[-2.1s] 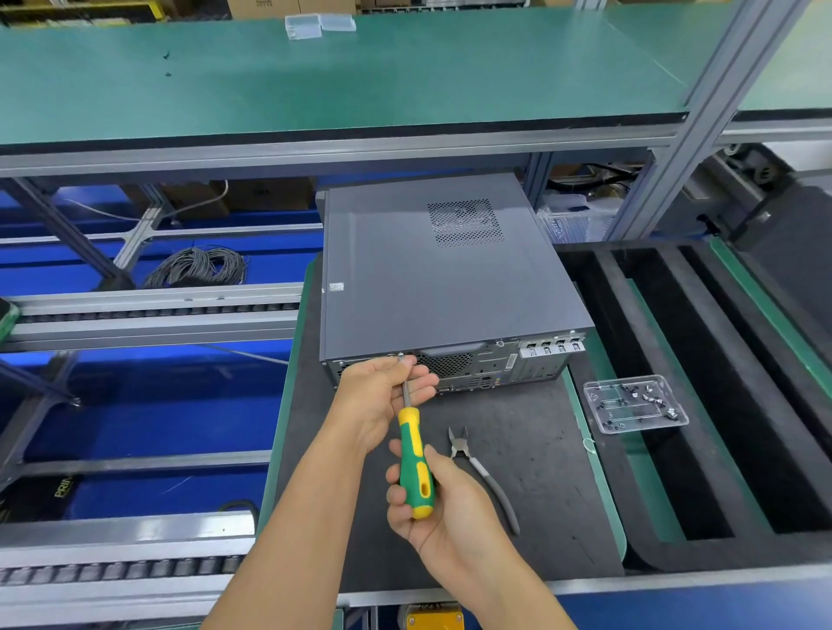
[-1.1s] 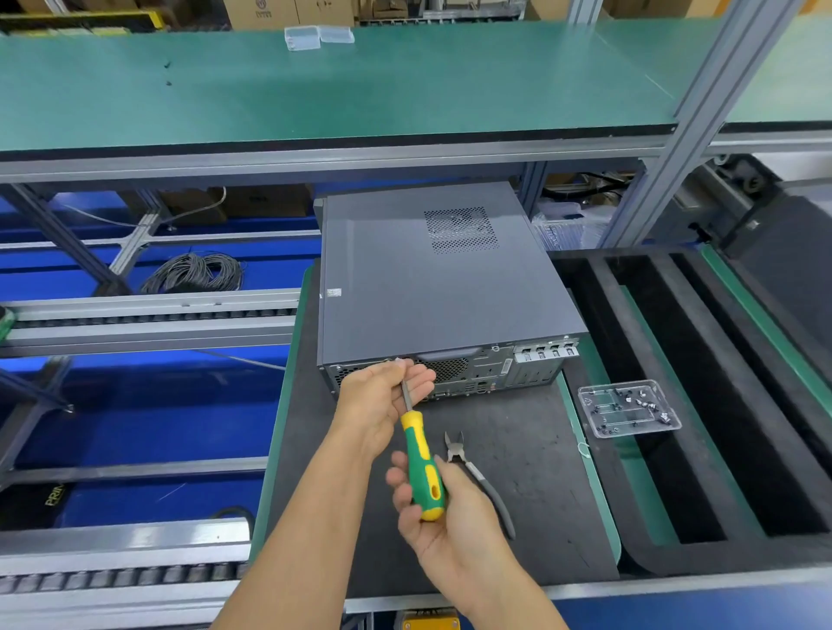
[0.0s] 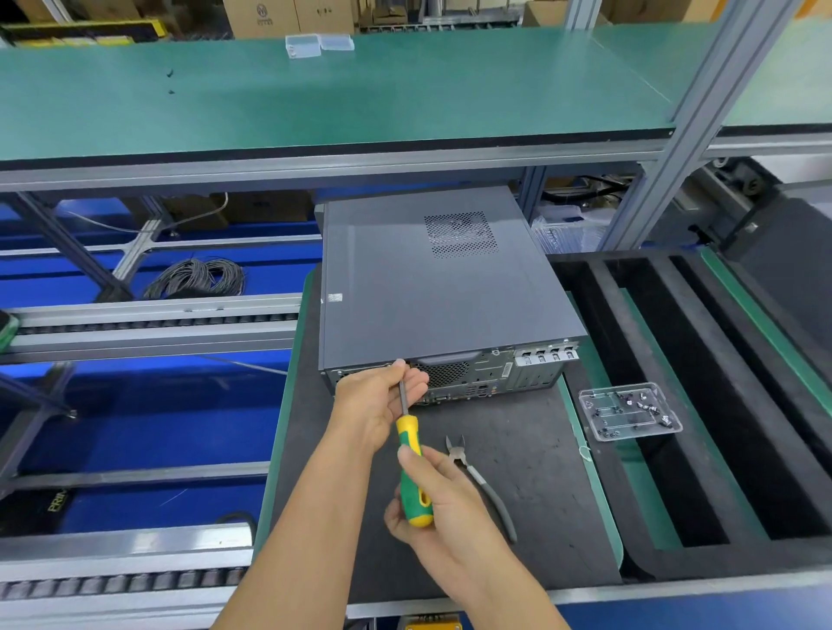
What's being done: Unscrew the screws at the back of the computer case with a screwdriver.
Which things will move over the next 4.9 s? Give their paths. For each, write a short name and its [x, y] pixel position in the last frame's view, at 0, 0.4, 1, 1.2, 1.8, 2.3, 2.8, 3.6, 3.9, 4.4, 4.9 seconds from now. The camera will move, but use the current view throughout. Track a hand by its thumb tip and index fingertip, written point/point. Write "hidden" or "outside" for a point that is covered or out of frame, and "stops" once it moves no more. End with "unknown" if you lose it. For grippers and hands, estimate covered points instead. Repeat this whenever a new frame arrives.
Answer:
green and yellow screwdriver: [411, 455] [410, 455] [414, 458] [418, 456] [429, 452] [499, 459] [588, 461] [624, 433] [618, 419] [612, 411] [610, 406]
left hand: [407, 364]/[412, 373] [400, 364]/[417, 366] [404, 368]/[418, 372] [409, 371]/[411, 374] [403, 357]/[414, 368] [412, 418]/[415, 414] [560, 426]/[550, 449] [592, 376]/[592, 364] [581, 360]/[575, 350] [574, 353]/[571, 348] [573, 350]/[575, 350]
right hand: [397, 447]/[395, 453] [410, 455]/[394, 467] [415, 459]/[399, 476] [412, 449]/[404, 468] [449, 443]/[417, 454] [520, 448]/[486, 467] [599, 457]/[571, 465] [637, 434]/[617, 454] [633, 419]/[622, 459] [626, 412]/[613, 447] [610, 413]/[602, 414]

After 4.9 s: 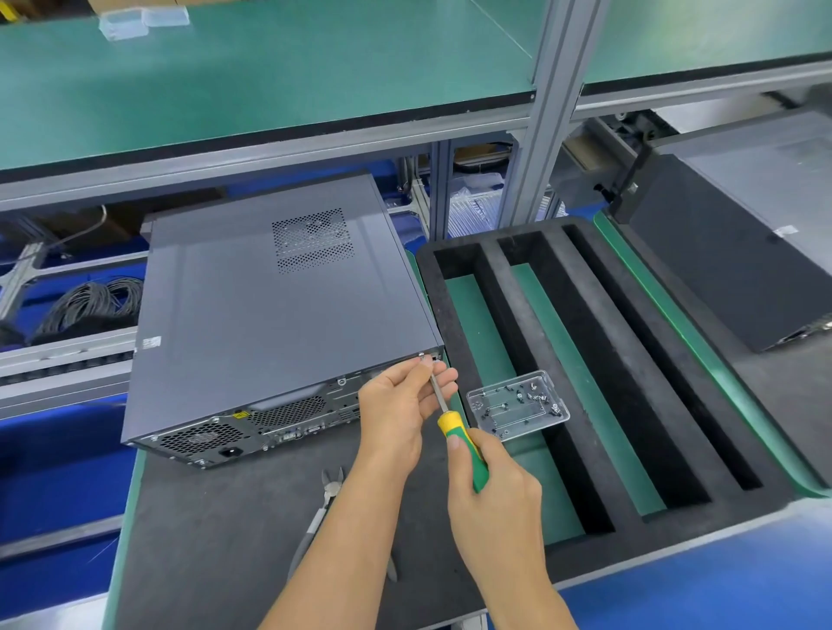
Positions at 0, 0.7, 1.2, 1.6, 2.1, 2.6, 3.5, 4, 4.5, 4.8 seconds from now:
right hand: [455, 441]/[450, 441] [465, 432]/[440, 463] [460, 444]/[437, 457] [468, 449]/[429, 452] [473, 443]/[433, 448] [480, 443]/[438, 445] [485, 451]/[434, 462] [491, 448]/[445, 454] [490, 444]/[461, 455] [511, 438]/[475, 442]

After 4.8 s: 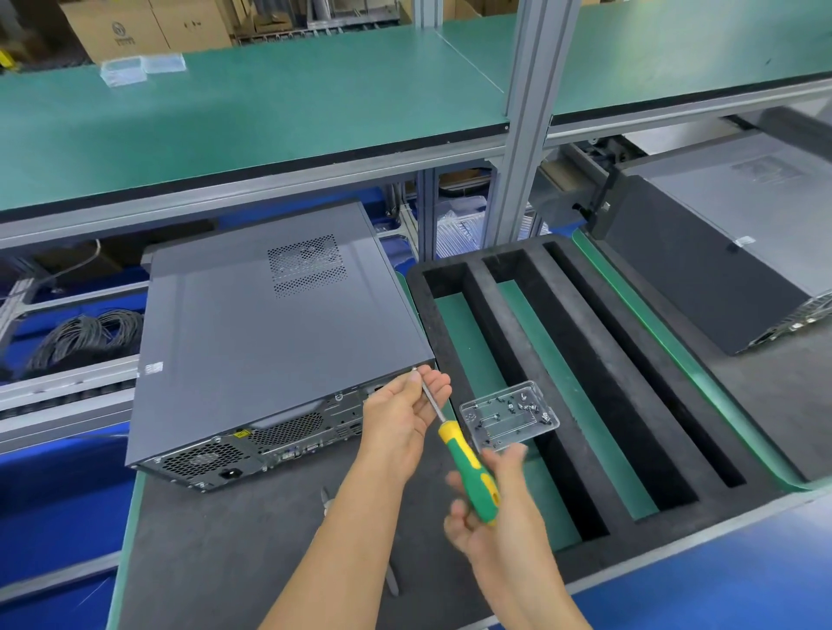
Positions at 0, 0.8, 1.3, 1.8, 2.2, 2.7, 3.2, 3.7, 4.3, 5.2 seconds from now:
green and yellow screwdriver: [459, 449] [458, 450] [465, 442] [462, 446] [462, 444] [467, 443] [463, 444] [465, 446] [557, 493] [447, 486]
left hand: [417, 376]/[431, 372] [419, 378]/[432, 372] [422, 374]/[433, 370] [419, 376]/[431, 370] [418, 378]/[430, 372] [416, 370]/[429, 374] [421, 369]/[429, 374] [421, 371]/[432, 372] [477, 411]/[484, 420] [385, 455]/[355, 442]
right hand: [499, 441]/[467, 449] [474, 458]/[464, 455] [498, 445]/[473, 445] [489, 452]/[469, 449] [495, 447]/[465, 447] [468, 465]/[488, 439] [449, 467]/[480, 435] [465, 482]/[482, 456] [564, 515]/[585, 514] [456, 503]/[468, 502]

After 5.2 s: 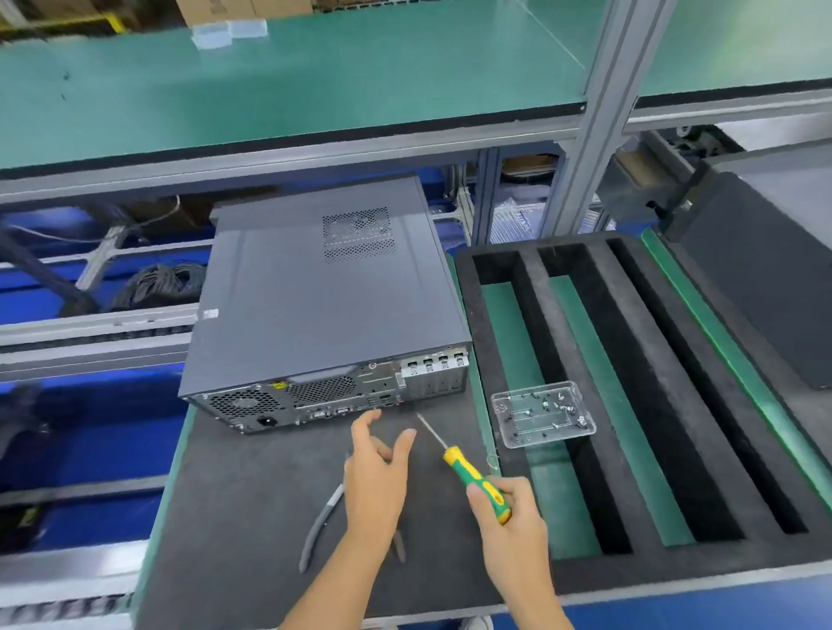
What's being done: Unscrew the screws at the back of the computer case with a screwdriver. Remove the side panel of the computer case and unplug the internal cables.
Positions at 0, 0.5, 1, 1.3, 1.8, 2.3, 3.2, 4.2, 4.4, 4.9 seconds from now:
green and yellow screwdriver: [465, 470] [435, 463] [421, 479] stops
gray vented side panel: [328, 279] [328, 279] [328, 279] [313, 280] [321, 284] [322, 285] [359, 219] [693, 346] [689, 350] [722, 361]
left hand: [408, 430]/[381, 412] [283, 399]/[232, 347] [287, 404]/[258, 329] [284, 403]/[258, 315] [271, 407]/[263, 331] [268, 414]/[258, 346] [208, 287]/[236, 255] [440, 358]/[407, 363] [432, 373]/[406, 374] [437, 367]/[410, 370]
right hand: [472, 488]/[484, 489] [444, 477]/[455, 478] [415, 482]/[440, 465] [375, 388]/[380, 303] [394, 387]/[377, 320] [374, 379]/[371, 316] [414, 259]/[388, 256] [740, 308]/[786, 297] [764, 322]/[819, 294] [716, 349]/[741, 315]

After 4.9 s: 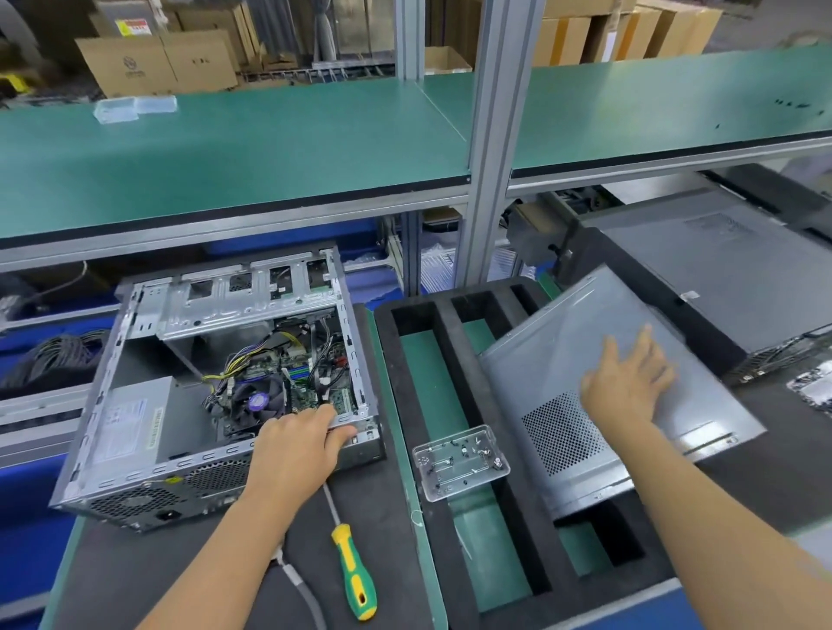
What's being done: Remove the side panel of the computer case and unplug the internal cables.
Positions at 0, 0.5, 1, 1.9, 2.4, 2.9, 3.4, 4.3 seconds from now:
green and yellow screwdriver: [347, 552] [348, 549] [358, 545] [364, 566] [352, 565] stops
gray vented side panel: [611, 390] [592, 386] stops
desktop computer case: [227, 384] [232, 380] [226, 384] [223, 417] [214, 414] stops
black internal cable bundle: [321, 351] [321, 351] [321, 351] [321, 351] [321, 351] [327, 388] [337, 387] [343, 376]
left hand: [350, 432]/[320, 440] [344, 429]/[332, 410] [239, 443]/[238, 427] [233, 516]/[222, 500] [263, 407]/[275, 419] [302, 348]/[314, 370] [312, 355]/[319, 370] [322, 341]/[334, 356]
right hand: [598, 383]/[612, 351] [330, 561]/[358, 542] [342, 555]/[350, 532] [353, 580]/[358, 555] [348, 562]/[359, 542] [335, 381]/[328, 379] [338, 371]/[342, 344] [326, 378]/[339, 354]

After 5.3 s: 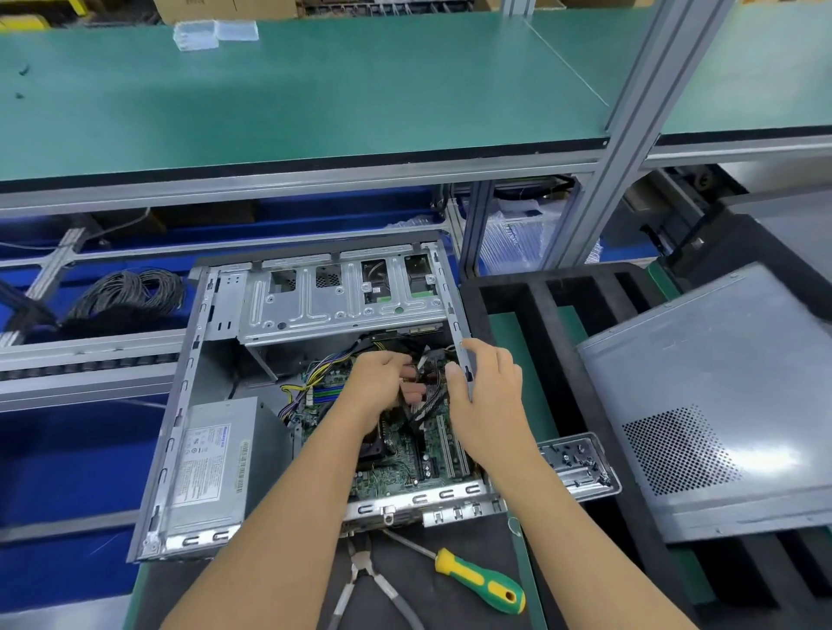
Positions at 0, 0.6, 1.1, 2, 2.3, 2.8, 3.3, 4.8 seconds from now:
black internal cable bundle: [429, 384] [434, 386] [435, 392] [436, 436] [436, 436] [435, 414] [428, 405] [432, 427]
left hand: [400, 366]/[412, 364] [399, 375]/[414, 371] [407, 376]/[420, 388] [436, 371]/[435, 373] [439, 377]/[436, 375] [433, 369]/[434, 368] [423, 372]/[421, 372] [431, 383]/[432, 375]
right hand: [450, 364]/[462, 340] [457, 364]/[461, 342] [458, 367]/[460, 344] [449, 372]/[458, 345] [449, 374]/[459, 347] [452, 373]/[460, 347] [459, 374]/[460, 346] [460, 378]/[457, 349]

